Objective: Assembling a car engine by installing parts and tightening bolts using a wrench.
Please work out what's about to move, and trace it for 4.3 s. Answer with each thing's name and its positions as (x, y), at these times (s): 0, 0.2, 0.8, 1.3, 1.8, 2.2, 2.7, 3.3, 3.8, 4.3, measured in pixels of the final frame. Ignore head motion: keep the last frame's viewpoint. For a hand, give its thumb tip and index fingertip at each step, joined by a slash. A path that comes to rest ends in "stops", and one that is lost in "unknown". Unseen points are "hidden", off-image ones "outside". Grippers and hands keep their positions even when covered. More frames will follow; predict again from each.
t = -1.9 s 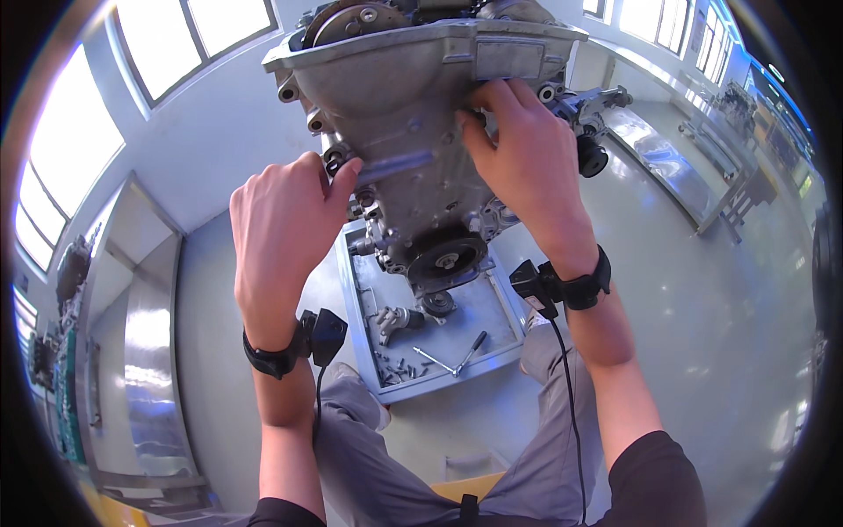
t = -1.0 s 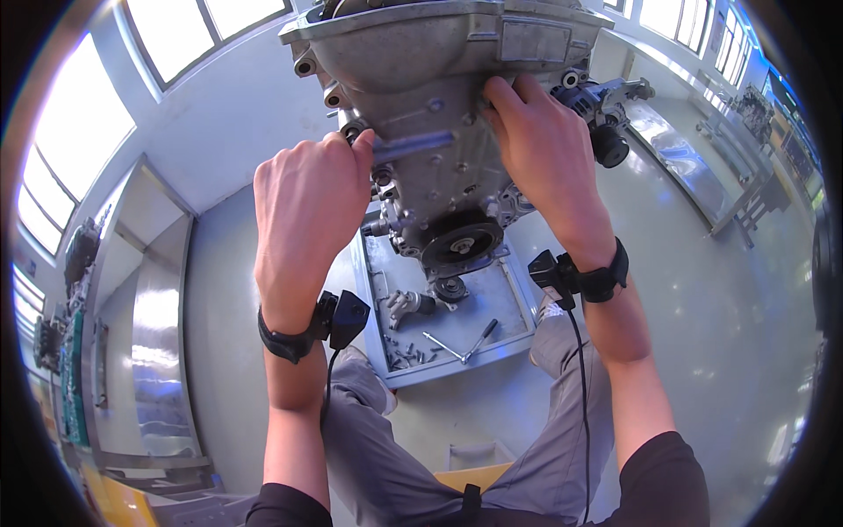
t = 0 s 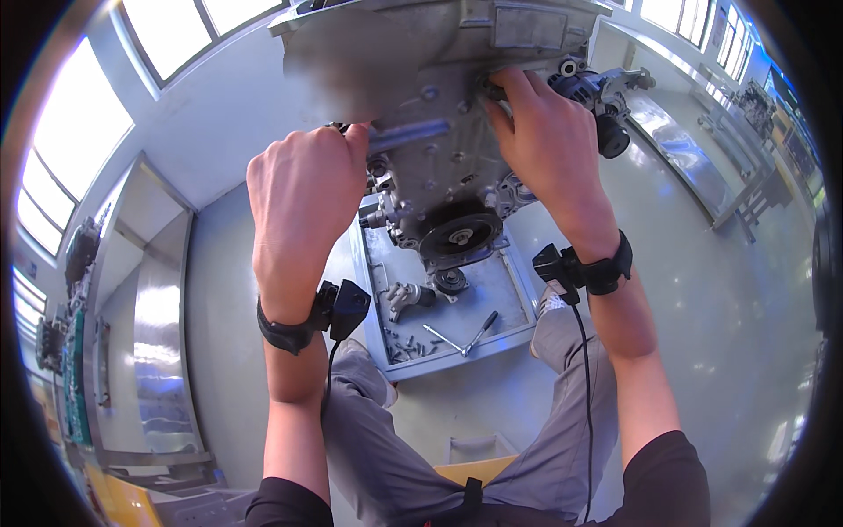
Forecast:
left hand: (366, 124)/(326, 172) (367, 130)/(325, 163) (362, 117)/(322, 174) (365, 127)/(326, 164) (362, 137)/(320, 164) (367, 135)/(322, 159) (365, 136)/(322, 155) (366, 140)/(321, 157) (371, 134)/(328, 164) (377, 132)/(334, 162)
right hand: (485, 100)/(498, 85) (490, 90)/(516, 97) (485, 99)/(504, 87) (479, 88)/(515, 112) (479, 88)/(509, 92) (480, 93)/(508, 94) (479, 93)/(502, 93) (483, 90)/(500, 86) (486, 89)/(514, 104) (484, 92)/(503, 86)

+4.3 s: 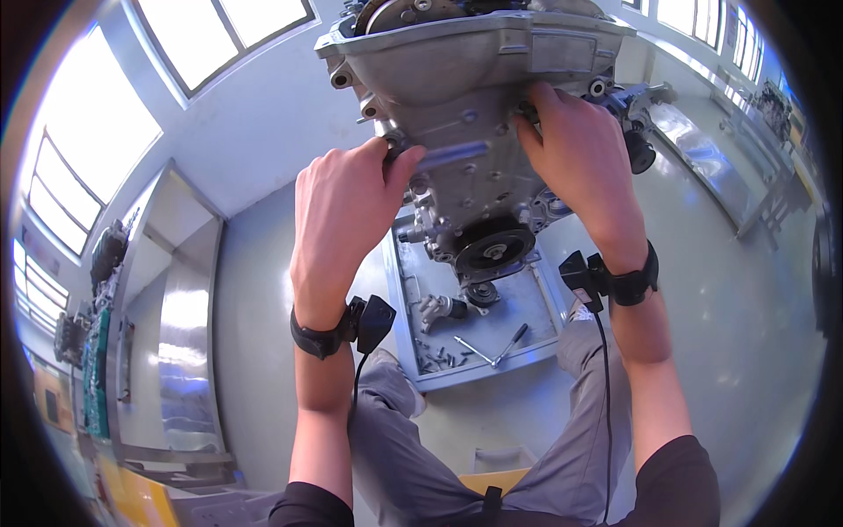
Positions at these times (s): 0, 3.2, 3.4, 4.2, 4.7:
left hand: (418, 151)/(376, 179) (437, 336)/(434, 330) (450, 315)/(449, 307) (482, 365)/(477, 354) (479, 366)/(476, 357)

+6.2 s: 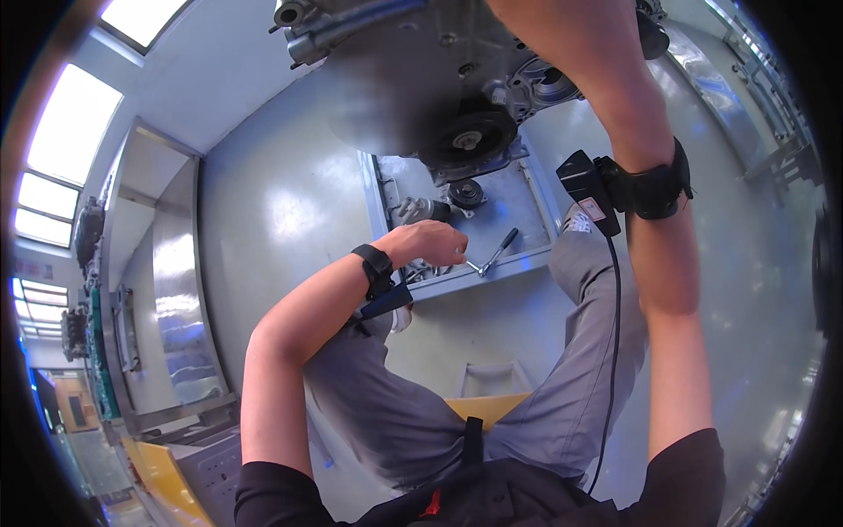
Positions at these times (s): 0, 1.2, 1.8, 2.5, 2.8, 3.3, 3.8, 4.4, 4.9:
left hand: (462, 261)/(458, 250) (459, 253)/(456, 244) (457, 254)/(454, 245) (452, 258)/(449, 248) (456, 256)/(453, 248) (461, 254)/(456, 246) (466, 245)/(463, 235) (460, 247)/(448, 239) (442, 242)/(437, 232)

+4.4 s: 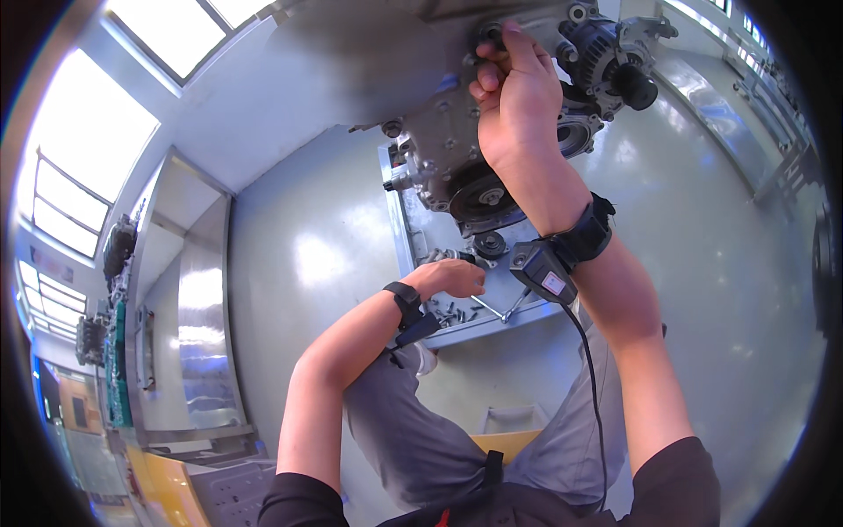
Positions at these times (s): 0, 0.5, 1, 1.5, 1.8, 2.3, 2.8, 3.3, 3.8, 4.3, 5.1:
dark hex bolt: hidden hidden hidden hidden hidden hidden hidden (547, 78) (547, 78) (550, 72) (555, 63)
left hand: (485, 293)/(473, 286) (468, 289)/(464, 281) (439, 276)/(433, 274) (418, 279)/(415, 277) (409, 281)/(409, 276) (425, 251)/(424, 245) (426, 207)/(429, 201) (385, 142)/(388, 150) (379, 122)/(401, 137) (383, 129)/(409, 139) (386, 131)/(406, 143)
right hand: (501, 26)/(506, 35) (509, 26)/(521, 30) (455, 251)/(460, 245) (486, 314)/(487, 307) (478, 318)/(472, 309) (521, 219)/(511, 215) (572, 107)/(572, 100) (539, 92)/(541, 107) (564, 103)/(547, 124) (588, 73)/(571, 95) (558, 60)/(576, 65)

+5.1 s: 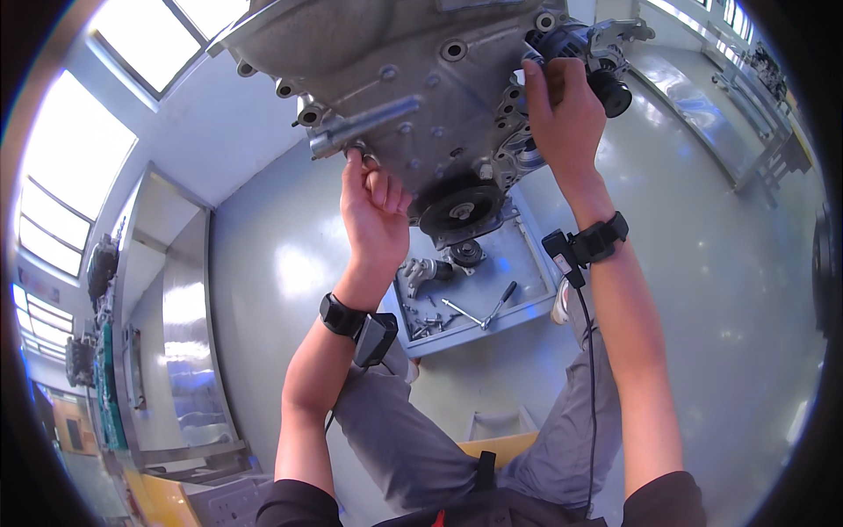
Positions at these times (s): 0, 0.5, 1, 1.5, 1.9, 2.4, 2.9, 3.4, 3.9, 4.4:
dark hex bolt: (524, 72) (526, 63) (531, 61) (536, 61) (536, 59) (537, 62) (537, 63) (538, 62) (536, 60) (534, 74)
right hand: (527, 70)/(546, 73) (533, 68)/(538, 65) (530, 67)/(546, 58) (537, 66)/(553, 57) (536, 66)/(550, 57) (533, 68)/(551, 62) (534, 73)/(550, 62) (536, 71)/(550, 61) (534, 69)/(553, 60) (531, 82)/(549, 74)

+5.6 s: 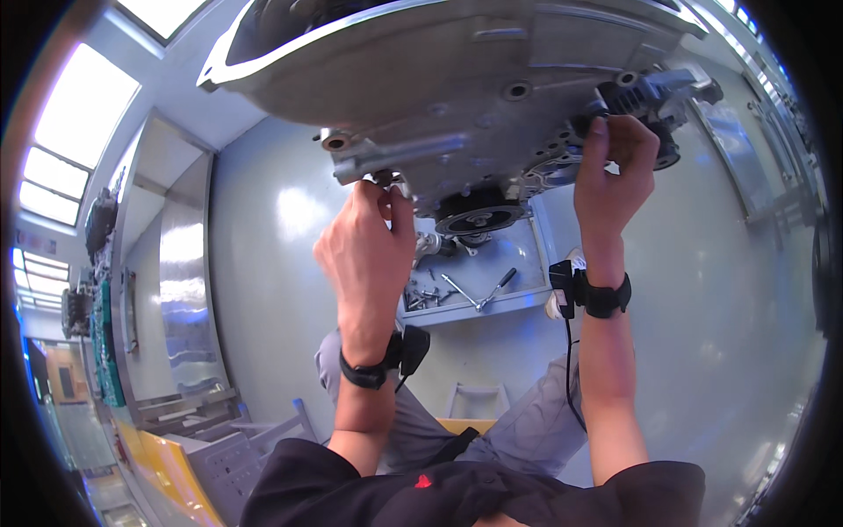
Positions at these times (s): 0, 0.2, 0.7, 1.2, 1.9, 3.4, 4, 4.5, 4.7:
left hand: (401, 185)/(387, 206) (397, 189)/(369, 215) (388, 181)/(362, 204) (385, 180)/(375, 191) (396, 184)/(387, 203) stops

